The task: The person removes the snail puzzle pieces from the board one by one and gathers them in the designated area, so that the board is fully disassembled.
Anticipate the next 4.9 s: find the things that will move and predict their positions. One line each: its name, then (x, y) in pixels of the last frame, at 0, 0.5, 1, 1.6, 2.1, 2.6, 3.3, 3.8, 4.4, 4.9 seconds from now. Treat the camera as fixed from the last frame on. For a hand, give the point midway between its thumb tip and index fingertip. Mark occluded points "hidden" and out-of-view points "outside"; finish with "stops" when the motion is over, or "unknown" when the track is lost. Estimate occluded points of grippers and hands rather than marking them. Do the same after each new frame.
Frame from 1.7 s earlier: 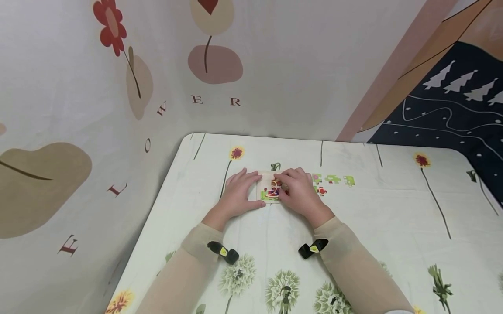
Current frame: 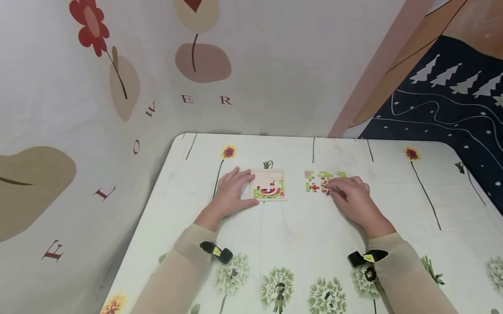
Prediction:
green and white edge puzzle piece with red spot: (277, 184) (277, 184) (277, 184) (277, 184) (275, 184) (275, 183) (276, 183) (275, 183) (303, 178) (340, 183)
right hand: (322, 190) (324, 190) (313, 189) (277, 188) (268, 185) (269, 185) (269, 185) (269, 183) (298, 178) (333, 182)

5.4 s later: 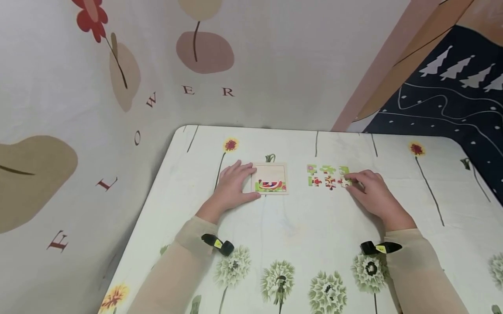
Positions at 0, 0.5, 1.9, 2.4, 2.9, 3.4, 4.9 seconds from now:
right hand: (341, 182) (340, 182) (253, 183) (253, 185) (253, 184) (254, 186) (261, 182)

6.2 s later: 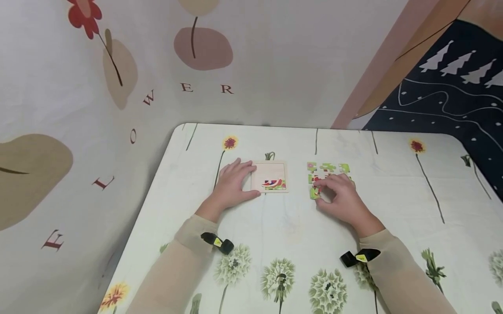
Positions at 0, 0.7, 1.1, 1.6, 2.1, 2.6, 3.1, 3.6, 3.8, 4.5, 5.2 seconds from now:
right hand: (310, 193) (309, 194) (292, 191) (270, 183) (262, 187) (263, 187) (264, 186) (262, 186) (262, 186) (262, 185) (263, 181)

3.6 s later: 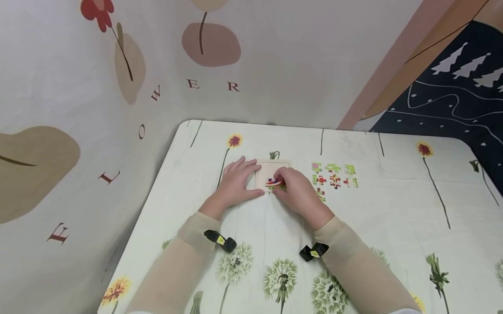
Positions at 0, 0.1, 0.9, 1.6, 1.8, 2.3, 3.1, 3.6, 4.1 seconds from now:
red and purple striped edge puzzle piece: (273, 183) (273, 183) (273, 184) (272, 182) (280, 179) (308, 182) (337, 191) stops
right hand: (267, 186) (267, 186) (266, 184) (267, 181) (275, 179) (303, 183) (331, 192) stops

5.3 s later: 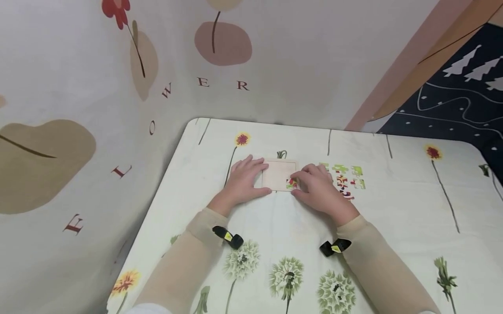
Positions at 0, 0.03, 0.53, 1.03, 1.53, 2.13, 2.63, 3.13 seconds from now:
green corner puzzle piece with red and pink spots: (292, 183) (292, 183) (291, 183) (291, 182) (292, 182) (297, 181) (336, 182) (363, 195)
right hand: (286, 185) (285, 185) (285, 184) (284, 183) (283, 182) (290, 181) (331, 181) (356, 195)

